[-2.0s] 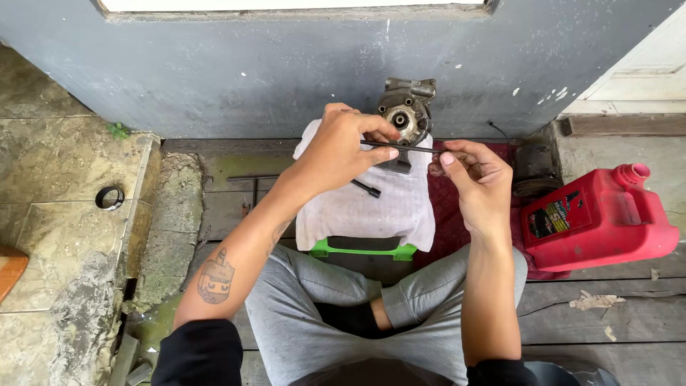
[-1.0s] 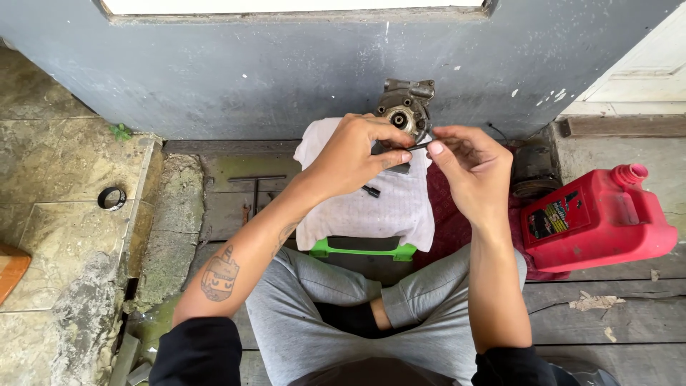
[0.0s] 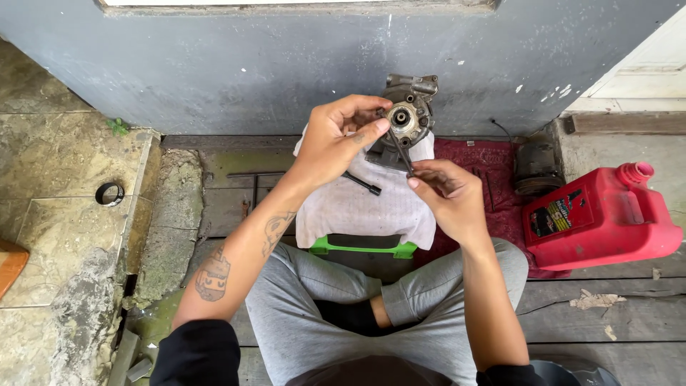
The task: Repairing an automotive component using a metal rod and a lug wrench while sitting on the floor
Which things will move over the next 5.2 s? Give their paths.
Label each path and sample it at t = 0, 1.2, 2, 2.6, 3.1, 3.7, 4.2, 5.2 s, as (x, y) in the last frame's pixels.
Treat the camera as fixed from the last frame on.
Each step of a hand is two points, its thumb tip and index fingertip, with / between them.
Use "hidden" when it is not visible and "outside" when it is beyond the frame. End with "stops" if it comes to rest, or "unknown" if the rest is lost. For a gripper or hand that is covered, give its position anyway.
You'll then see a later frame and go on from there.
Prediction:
long dark metal bolt: (398, 145) (420, 154) (396, 159) (435, 132) (421, 139) (415, 136) (425, 155) (402, 149)
left hand: (387, 127)/(389, 106) (378, 146)/(381, 150) (390, 134)/(390, 114) (393, 165)/(401, 155) (382, 148)/(384, 131) (378, 136)/(376, 119) (382, 148)/(383, 158) (388, 151)/(395, 143)
right hand: (406, 183)/(414, 167) (458, 153)/(459, 150) (397, 167)/(397, 156) (427, 143)/(428, 132) (468, 137)/(458, 132) (452, 152)/(456, 138) (470, 145)/(463, 160) (409, 159)/(412, 148)

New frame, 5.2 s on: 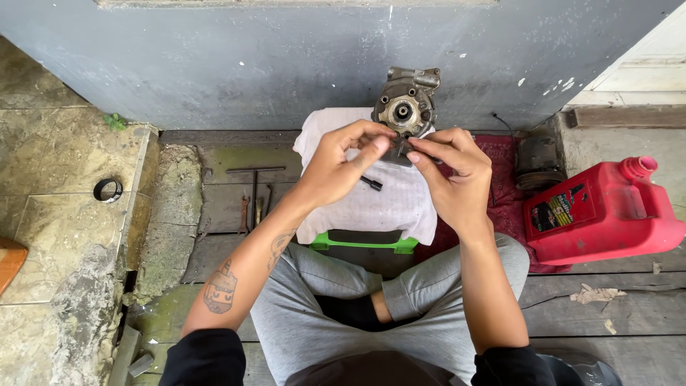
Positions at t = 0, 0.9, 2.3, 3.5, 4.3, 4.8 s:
long dark metal bolt: (402, 143) (409, 142) (410, 141) (406, 145) (390, 156) (410, 159)
left hand: (387, 145)/(395, 136) (370, 135)/(372, 118) (370, 144)/(364, 125) (366, 146)/(362, 134) (393, 134)/(390, 118) (413, 170)/(416, 157)
right hand: (408, 153)/(411, 141) (433, 153)/(438, 143) (442, 152)/(458, 136) (448, 156)/(456, 146) (387, 185)/(392, 173) (393, 177)/(391, 175)

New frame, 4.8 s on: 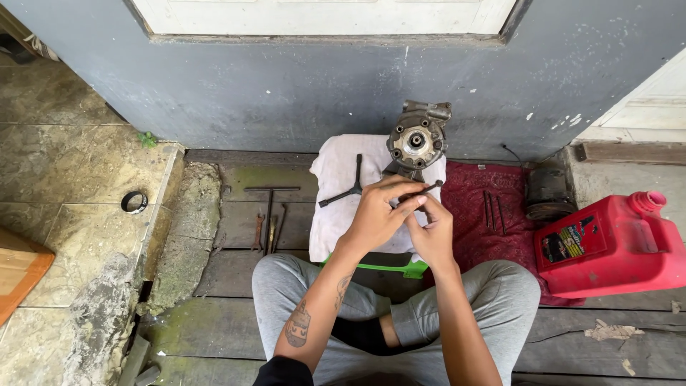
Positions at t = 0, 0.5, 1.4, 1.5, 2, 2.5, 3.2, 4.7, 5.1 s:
long dark metal bolt: (420, 191) (425, 185) (460, 157) (457, 162) (416, 177) (447, 192) (415, 196) (502, 206) (486, 208)
left hand: (423, 201)/(426, 189) (430, 193)/(432, 179) (417, 172)/(416, 158) (413, 175)/(415, 166) (395, 166)/(397, 154) (416, 188)/(416, 171) (394, 196)/(391, 185) (405, 210)/(407, 199) (391, 201)/(393, 190)
right hand: (404, 207)/(402, 205) (418, 193)/(418, 191) (436, 167)/(437, 155) (434, 171)/(435, 159) (435, 193)/(435, 185) (416, 206)/(416, 197) (445, 201)/(444, 195) (498, 205)/(502, 200) (480, 205)/(485, 202)

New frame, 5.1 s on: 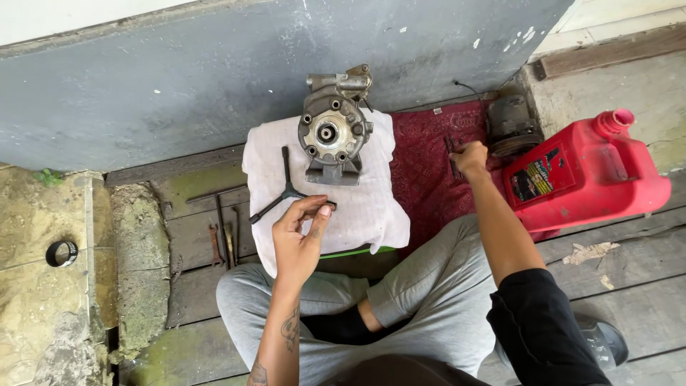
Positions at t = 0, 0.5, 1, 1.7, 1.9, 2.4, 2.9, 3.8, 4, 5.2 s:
long dark metal bolt: (459, 157) (453, 153) (453, 157) (460, 160) (461, 160) (461, 161) (469, 161) (469, 166) (468, 165) (462, 142)
left hand: (328, 209)/(327, 197) (320, 207)/(318, 196) (321, 210)/(318, 200) (323, 210)/(321, 199) (322, 210)/(320, 199) (323, 211)/(322, 201) stops
right hand: (451, 156)/(456, 150) (447, 162)/(449, 159) (448, 160)/(452, 159) (462, 163)/(467, 161) (462, 166)/(466, 164) (459, 165)/(463, 162) (470, 156)/(473, 150) (472, 178)/(481, 176) (470, 176)/(481, 175) (467, 158)/(473, 159)

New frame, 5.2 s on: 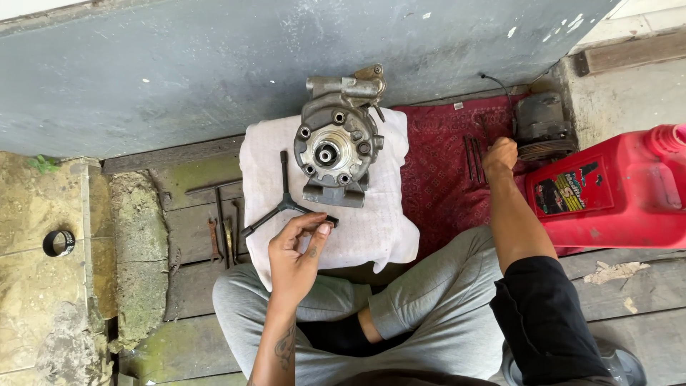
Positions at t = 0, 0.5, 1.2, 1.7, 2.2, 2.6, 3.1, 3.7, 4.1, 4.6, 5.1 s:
long dark metal bolt: (480, 160) (480, 160) (477, 128) (478, 124) (475, 123) (481, 123) stops
long dark metal bolt: (475, 159) (475, 159) (475, 159) (475, 159) (475, 159) (475, 159) (476, 148) (478, 127) stops
right hand: (489, 150)/(496, 151) (484, 155)/(491, 156) (483, 136)/(492, 134) (487, 135)/(488, 138) (470, 142)/(487, 142) (479, 134)/(493, 134) (484, 148)/(492, 144) (483, 139)/(496, 135) (480, 136)/(493, 132) (475, 145)/(481, 143) (471, 152)/(476, 152)

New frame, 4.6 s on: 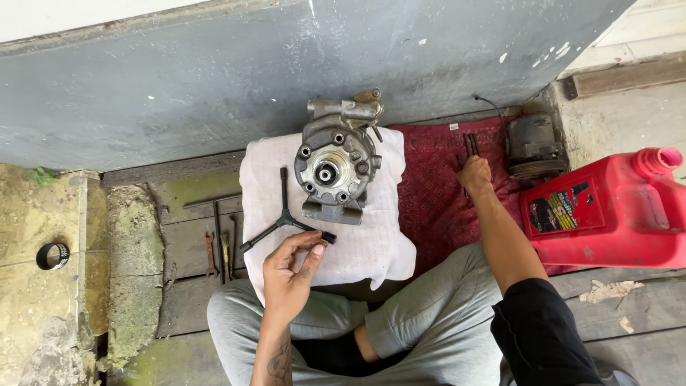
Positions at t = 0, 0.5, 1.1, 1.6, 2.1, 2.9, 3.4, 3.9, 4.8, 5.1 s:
long dark metal bolt: (462, 176) (460, 171) (466, 170) (467, 149) (468, 146) (470, 155) stops
left hand: (323, 252)/(321, 235) (324, 248)/(322, 233) (323, 253)/(321, 237) (325, 253)/(323, 238) (327, 248)/(324, 233) (327, 249)/(324, 232) (323, 248)/(322, 233) (325, 254)/(324, 241) (304, 244)/(303, 231) (294, 236)/(285, 217)
right hand: (471, 167)/(476, 165) (466, 173)/(472, 174) (469, 171)/(473, 172) (470, 163)/(476, 161) (475, 159)/(480, 151) (466, 154)/(475, 147) (426, 160)/(429, 155) (397, 193)/(400, 181) (350, 219)/(371, 192) (348, 221)/(361, 203)

